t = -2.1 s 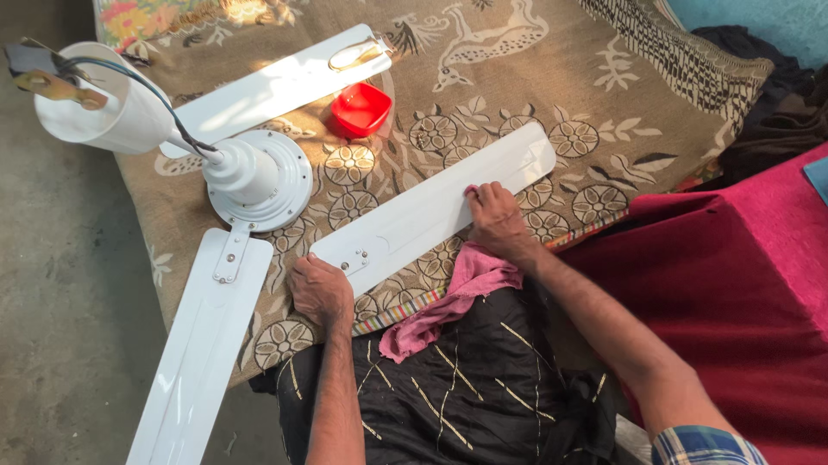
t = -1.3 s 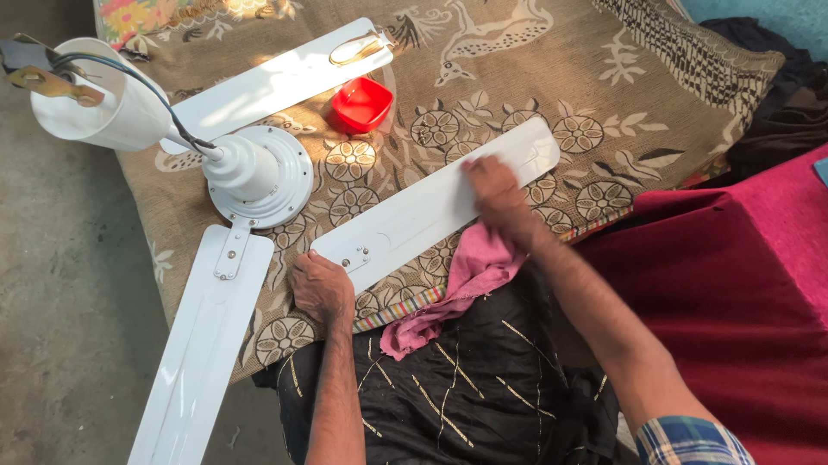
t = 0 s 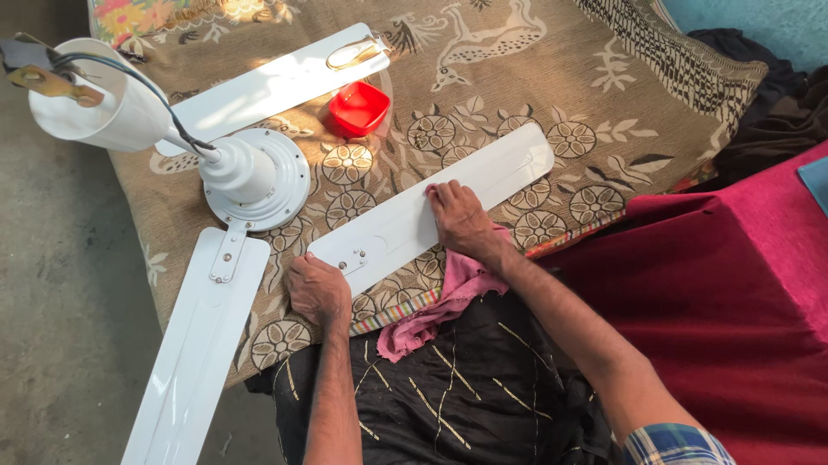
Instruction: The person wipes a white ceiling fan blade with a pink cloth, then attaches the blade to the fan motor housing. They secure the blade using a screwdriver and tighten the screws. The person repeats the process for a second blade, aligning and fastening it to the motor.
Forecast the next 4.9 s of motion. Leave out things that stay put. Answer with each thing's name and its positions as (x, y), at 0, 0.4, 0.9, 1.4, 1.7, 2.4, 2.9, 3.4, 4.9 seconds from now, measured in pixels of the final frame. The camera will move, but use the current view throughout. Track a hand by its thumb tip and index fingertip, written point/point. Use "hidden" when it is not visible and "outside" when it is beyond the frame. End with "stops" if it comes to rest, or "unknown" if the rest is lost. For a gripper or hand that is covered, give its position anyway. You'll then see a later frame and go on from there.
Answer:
pink cloth: (458, 287) (481, 260) (482, 262) (477, 267) (467, 284) (477, 257) (469, 282) (459, 287) (469, 248)
right hand: (439, 208)/(433, 193) (522, 140)/(520, 127) (551, 173)/(554, 165) (525, 154)/(521, 147) (447, 215)/(438, 201) (413, 232)/(400, 207) (482, 169)/(477, 158) (412, 222)/(390, 205) (397, 231)/(374, 217)

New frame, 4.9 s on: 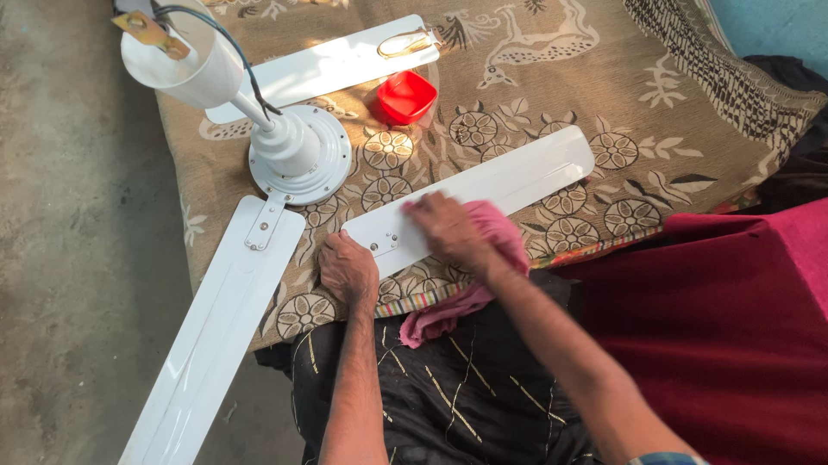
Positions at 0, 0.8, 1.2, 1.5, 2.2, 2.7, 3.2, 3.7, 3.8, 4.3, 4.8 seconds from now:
pink cloth: (498, 245) (503, 243) (488, 245) (481, 249) (490, 247) (494, 256) (494, 260) (494, 258) (492, 261) (501, 260) (469, 273)
right hand: (428, 220)/(407, 205) (435, 222)/(421, 207) (413, 214)/(402, 196) (402, 224)/(382, 220) (417, 218)/(394, 213) (429, 258)/(410, 245) (434, 264)/(421, 242) (425, 244)/(416, 224) (424, 260)/(415, 239) (432, 259)/(424, 246) (396, 287)/(386, 279)

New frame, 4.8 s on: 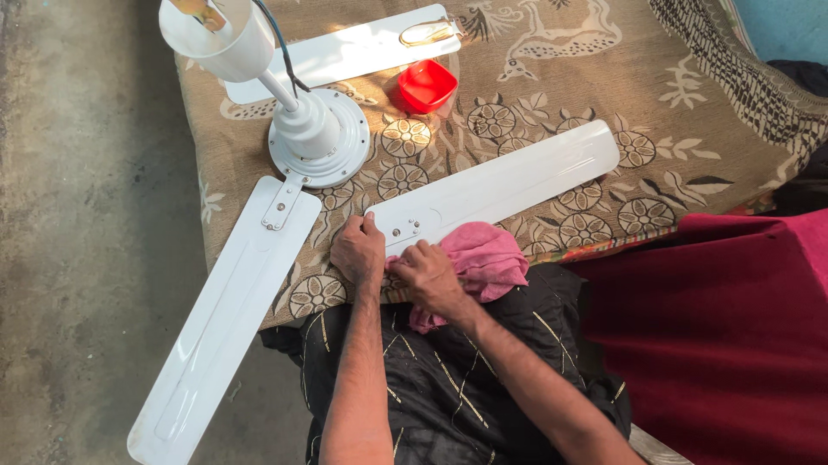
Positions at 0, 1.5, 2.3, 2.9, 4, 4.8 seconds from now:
pink cloth: (480, 264) (485, 284) (488, 279) (489, 279) (504, 254) (510, 246)
right hand: (406, 274)/(397, 266) (490, 207)/(480, 201) (516, 178)/(517, 179) (509, 180)/(506, 177) (438, 230)/(438, 224) (453, 207)/(450, 202)

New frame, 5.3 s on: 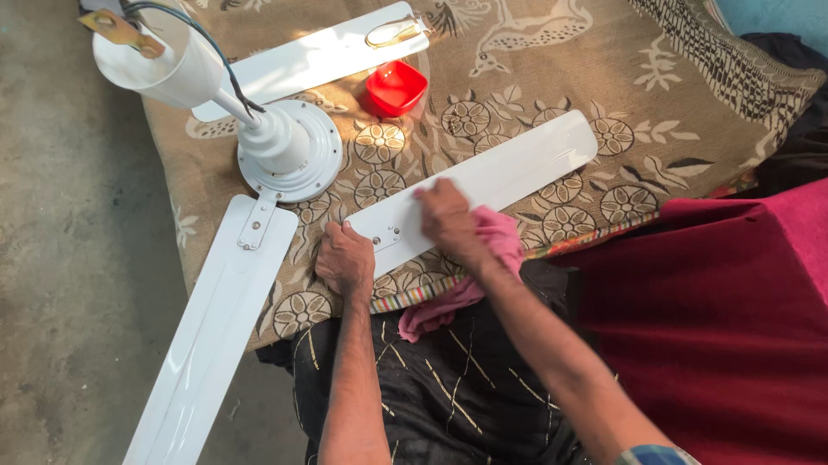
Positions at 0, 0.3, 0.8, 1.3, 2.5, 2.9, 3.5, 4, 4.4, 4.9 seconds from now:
pink cloth: (494, 249) (480, 278) (484, 247) (484, 277) (483, 273) (493, 245) (485, 272) (490, 268) (493, 241) (503, 254)
right hand: (423, 199)/(421, 197) (457, 176)/(451, 172) (405, 201)/(401, 198) (491, 160)/(488, 158) (469, 165)/(466, 166) (429, 190)/(422, 185) (462, 171)/(458, 163) (502, 158)/(496, 149) (422, 213)/(419, 207) (585, 155)/(589, 159)

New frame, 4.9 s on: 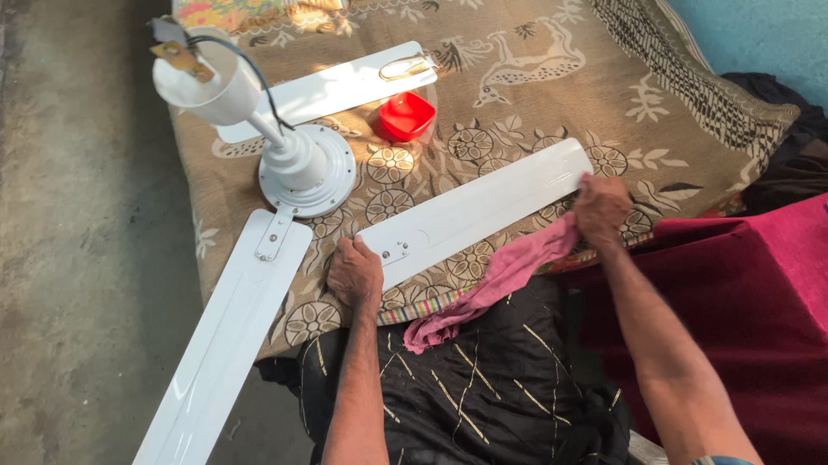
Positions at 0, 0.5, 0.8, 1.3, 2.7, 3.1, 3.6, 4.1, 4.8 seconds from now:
pink cloth: (505, 271) (486, 286) (477, 307) (780, 28) (622, 150) stops
white fan blade: (472, 216) (471, 213) (470, 215) (466, 213) (512, 233) (501, 237) (487, 235) (489, 238) (481, 240)
small red plastic bowl: (406, 116) (406, 116) (406, 116) (406, 116) (406, 116) (406, 116) (406, 116) (407, 116) (450, 127)
left hand: (358, 239)/(353, 251) (375, 251)/(348, 247) (375, 260)/(341, 243) (371, 263)/(341, 244) (374, 263)/(351, 243) (375, 261)/(355, 238) (369, 250)/(347, 244) (371, 245)/(353, 239) (366, 242)/(349, 238)
right hand: (582, 180)/(585, 184) (525, 268)/(531, 271) (498, 274)/(493, 268) (818, 63)/outside (631, 183)/(625, 195) (593, 214)/(612, 203) (462, 151)/(458, 155) (435, 117)/(435, 124) (480, 131)/(477, 130)

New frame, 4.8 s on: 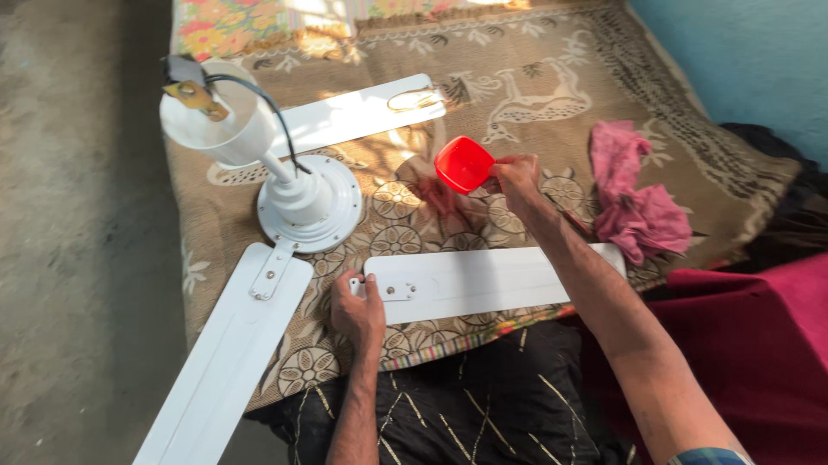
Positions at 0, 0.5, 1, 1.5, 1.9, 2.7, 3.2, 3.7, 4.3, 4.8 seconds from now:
white fan blade: (492, 280) (487, 282) (488, 280) (488, 278) (496, 279) (497, 280) (501, 273) (499, 285) (514, 333) (530, 350)
small red plastic bowl: (463, 164) (590, 193) (790, 245) outside outside hidden hidden hidden hidden hidden
white fan motor with downrod and one blade: (308, 203) (308, 203) (308, 203) (308, 203) (308, 203) (308, 203) (318, 197) (316, 201) (327, 208) (354, 219)
left hand: (371, 279)/(353, 274) (368, 282)/(350, 276) (369, 282)/(350, 274) (368, 281)/(350, 272) (372, 280)/(356, 270) (366, 278)/(334, 267) (305, 156)/(272, 152) (280, 132)/(283, 132) (288, 132)/(299, 146) (346, 139)/(344, 156)
right hand: (491, 168)/(487, 167) (622, 195)/(618, 194) outside outside outside (487, 297)/(501, 244) (480, 312)/(461, 247) (465, 298)/(456, 245) (459, 324)/(457, 273) (503, 320)/(512, 279)

